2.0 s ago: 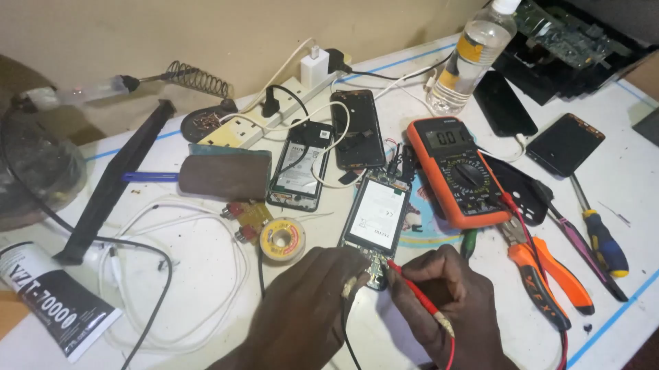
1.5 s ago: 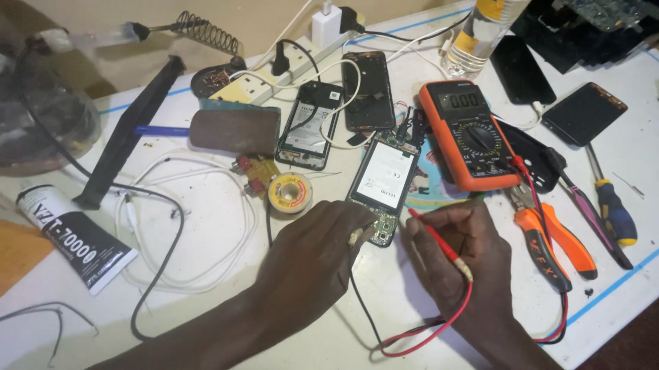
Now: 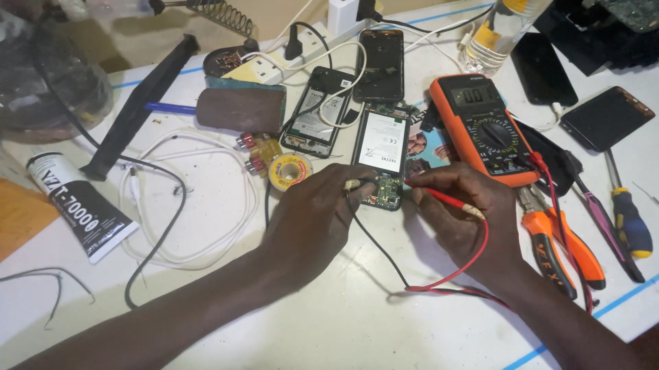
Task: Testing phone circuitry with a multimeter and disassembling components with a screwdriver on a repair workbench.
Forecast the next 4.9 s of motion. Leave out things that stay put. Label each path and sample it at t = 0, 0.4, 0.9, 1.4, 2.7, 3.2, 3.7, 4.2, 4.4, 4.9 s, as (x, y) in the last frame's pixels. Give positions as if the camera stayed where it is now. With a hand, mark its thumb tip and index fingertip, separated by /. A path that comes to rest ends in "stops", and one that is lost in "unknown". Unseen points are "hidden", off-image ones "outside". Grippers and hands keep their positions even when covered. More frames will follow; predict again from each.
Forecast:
red multimeter probe: (445, 197) (443, 181) (432, 177) (433, 175) (430, 181) (432, 180) (432, 181) (433, 181) (447, 180) (444, 152)
black multimeter probe: (357, 183) (359, 186) (360, 184) (361, 186) (361, 189) (362, 189) (361, 190) (361, 190) (359, 190) (395, 269)
left hand: (367, 189)/(371, 173) (367, 189)/(373, 176) (365, 189)/(369, 176) (365, 192)/(366, 177) (362, 193)/(367, 180) (338, 199)/(368, 177) (357, 195)/(371, 178) (344, 198)/(369, 177) (369, 191)/(371, 176) (384, 255)/(405, 259)
right hand: (417, 192)/(415, 182) (414, 188)/(413, 178) (409, 187)/(405, 178) (409, 188)/(404, 180) (409, 190)/(402, 183) (406, 190)/(404, 183) (408, 191)/(403, 182) (407, 190)/(401, 182) (420, 185)/(415, 178) (468, 186)/(430, 155)

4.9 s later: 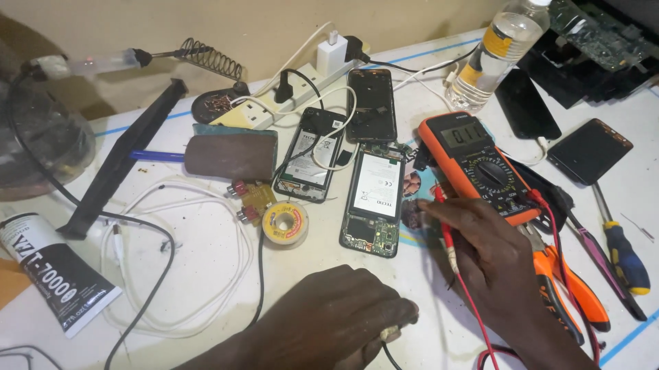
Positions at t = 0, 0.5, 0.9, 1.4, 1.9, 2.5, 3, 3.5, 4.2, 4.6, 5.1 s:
red multimeter probe: (445, 224) (418, 254) stops
black multimeter probe: (396, 329) (392, 308) (396, 296) stops
opened phone with white battery and green circuit board: (376, 193) (376, 193) (376, 192) (375, 204) (377, 229) (392, 239) (395, 238) (391, 237) (378, 230) (381, 227) (375, 227)
orange digital multimeter: (480, 169) (480, 169) (480, 169) (480, 169) (480, 169) (480, 169) (480, 169) (480, 162) (557, 151) (540, 155) (543, 160)
white charging cable: (313, 154) (313, 154) (313, 154) (313, 154) (313, 154) (313, 154) (334, 169) (341, 169) stops
left hand: (384, 315)/(407, 319) (361, 305)/(397, 298) (361, 256)/(379, 228) (381, 272)/(367, 231) (336, 289)/(359, 226) (396, 259)/(410, 218) (394, 260)/(407, 225) (393, 265)/(401, 227) (403, 269)/(407, 241) (391, 266)/(401, 247) (380, 261)/(388, 251)
right hand: (465, 235)/(425, 204) (437, 248)/(421, 219) (418, 234)/(411, 212) (393, 240)/(390, 228) (437, 212)/(421, 194) (410, 224)/(407, 219) (430, 220)/(412, 215) (487, 192)/(493, 156) (544, 174)/(569, 144) (531, 177)/(554, 149) (423, 158)/(440, 162)

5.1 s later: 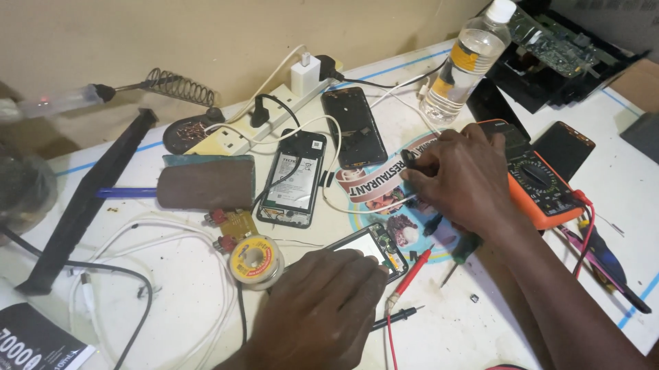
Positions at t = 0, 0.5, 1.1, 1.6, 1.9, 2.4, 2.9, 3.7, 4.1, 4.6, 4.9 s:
opened phone with white battery and green circuit board: (362, 255) (352, 278) stops
small black plastic phone cover piece: (409, 160) (383, 208) (367, 231) (375, 225) (374, 224) (369, 230) (380, 226) (368, 229) (353, 232) (361, 229) (364, 225)
small black plastic phone cover piece: hidden hidden hidden hidden hidden hidden hidden hidden (365, 130) (387, 137) (395, 137)
left hand: (370, 290)/(378, 278) (353, 242)/(357, 217) (353, 237)/(359, 223) (361, 246)/(362, 218) (361, 246)/(362, 223) (363, 249)/(359, 227) (362, 249)/(359, 224) (357, 245)/(359, 231) (347, 241)/(355, 233) (344, 239)/(356, 225) (345, 240)/(362, 229)
right hand: (404, 173)/(420, 175) (404, 219)/(395, 222) (394, 242)/(376, 226) (403, 243)/(406, 223) (399, 244)/(403, 220) (384, 245)/(388, 222) (408, 203)/(404, 204) (422, 196)/(400, 160) (368, 139)/(358, 130) (402, 142)/(395, 136) (402, 149)/(400, 135)

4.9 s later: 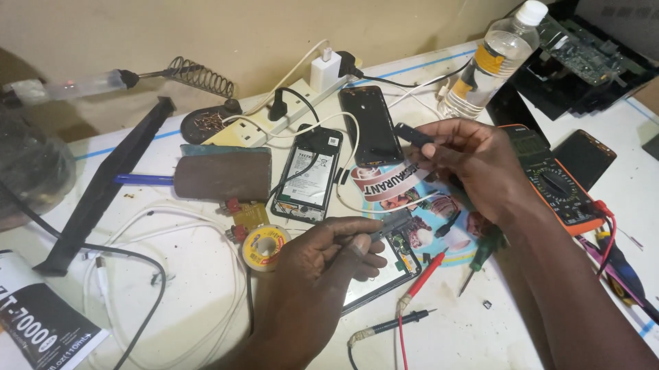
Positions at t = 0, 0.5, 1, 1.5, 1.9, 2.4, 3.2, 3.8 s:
small black plastic phone cover piece: (391, 224) (379, 215) (376, 204) (379, 212) (385, 216) (352, 201) (368, 217) (369, 217)
small black plastic phone cover piece: (415, 137) (432, 162) (399, 217) (397, 220) (413, 209) (397, 187) (390, 208) (388, 211)
left hand: (363, 238)/(379, 228) (360, 233)/(368, 216) (360, 231)/(368, 212) (364, 238)/(371, 216) (364, 235)/(361, 226) (362, 225)/(356, 221) (381, 254)/(361, 174) (381, 256)/(357, 173)
right hand: (422, 149)/(420, 135) (458, 160)/(455, 134) (421, 218)/(409, 188) (416, 221)/(408, 193) (437, 206)/(429, 183) (411, 215)/(405, 180) (404, 234)/(384, 169) (403, 253)/(383, 172)

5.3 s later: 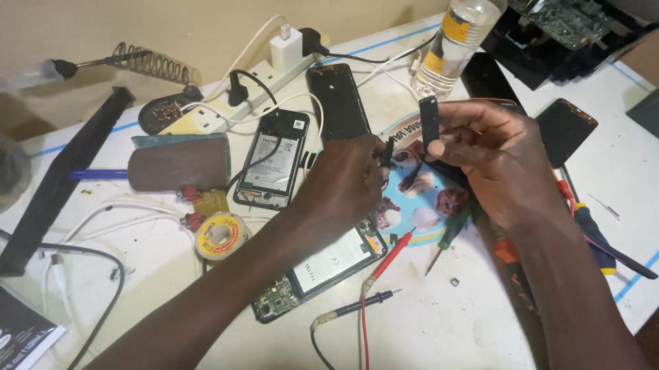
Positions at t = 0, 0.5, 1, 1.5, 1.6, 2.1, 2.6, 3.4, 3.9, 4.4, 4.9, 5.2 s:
opened phone with white battery and green circuit board: (325, 266) (325, 266) (325, 266) (325, 266) (325, 266) (325, 266) (325, 266) (336, 246) (334, 244) (326, 255) (316, 261) (317, 261)
small black plastic phone cover piece: (386, 154) (364, 175) (373, 149) (374, 150) (374, 150) (376, 149) (377, 168) stops
small black plastic phone cover piece: (429, 123) (373, 157) (387, 157) (384, 161) (384, 161) (368, 166) (373, 140) (370, 227) (368, 229) (368, 231) stops
left hand: (380, 170)/(389, 162) (357, 182)/(364, 159) (355, 173)/(372, 153) (344, 160)/(366, 143) (349, 170)/(367, 147) (345, 177)/(369, 154) (352, 166)/(345, 127) (348, 280)/(349, 219) (353, 266)/(357, 210) (340, 226)/(376, 203) (335, 215)/(373, 209) (324, 216)/(379, 209)
right hand: (427, 152)/(429, 112) (374, 166)/(387, 139) (405, 159)/(406, 126) (413, 159)/(417, 140) (416, 157)/(419, 142) (401, 169)/(401, 151) (398, 161)/(400, 138) (385, 236)/(388, 239) (383, 234)/(384, 239) (382, 235)/(385, 238) (380, 237)/(381, 242) (410, 249)/(400, 233)

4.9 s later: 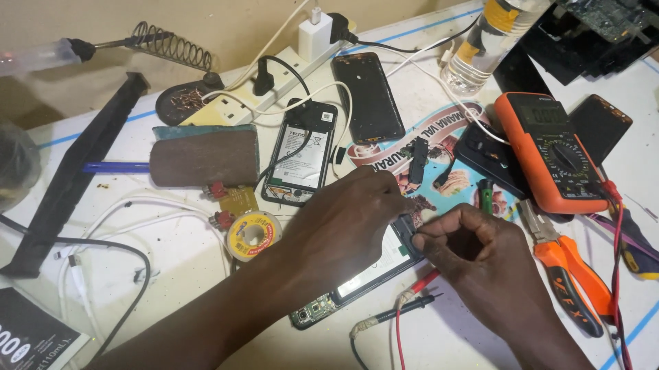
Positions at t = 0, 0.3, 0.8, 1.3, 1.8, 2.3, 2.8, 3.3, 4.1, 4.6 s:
small black plastic phone cover piece: (408, 235) (410, 238) (411, 238) (409, 238) (411, 243) stops
green precision screwdriver: (485, 197) (485, 197) (507, 206) (508, 211) (550, 205) (504, 245) (500, 232) (497, 230) (492, 227) (509, 232)
left hand: (374, 216)/(415, 210) (362, 217)/(421, 209) (360, 219)/(421, 212) (359, 216)/(413, 214) (367, 222)/(409, 216) (364, 221)/(409, 213) (362, 224)/(395, 219) (380, 227)/(412, 228) (376, 225)/(408, 232) (375, 229)/(402, 228)
right hand: (418, 239)/(420, 244) (457, 253)/(445, 235) (499, 220)/(501, 202) (505, 229)/(510, 195) (556, 203)/(566, 192) (467, 249)/(475, 234) (479, 238)/(470, 226) (479, 236)/(474, 221) (475, 234)/(470, 221) (487, 235)/(484, 221)

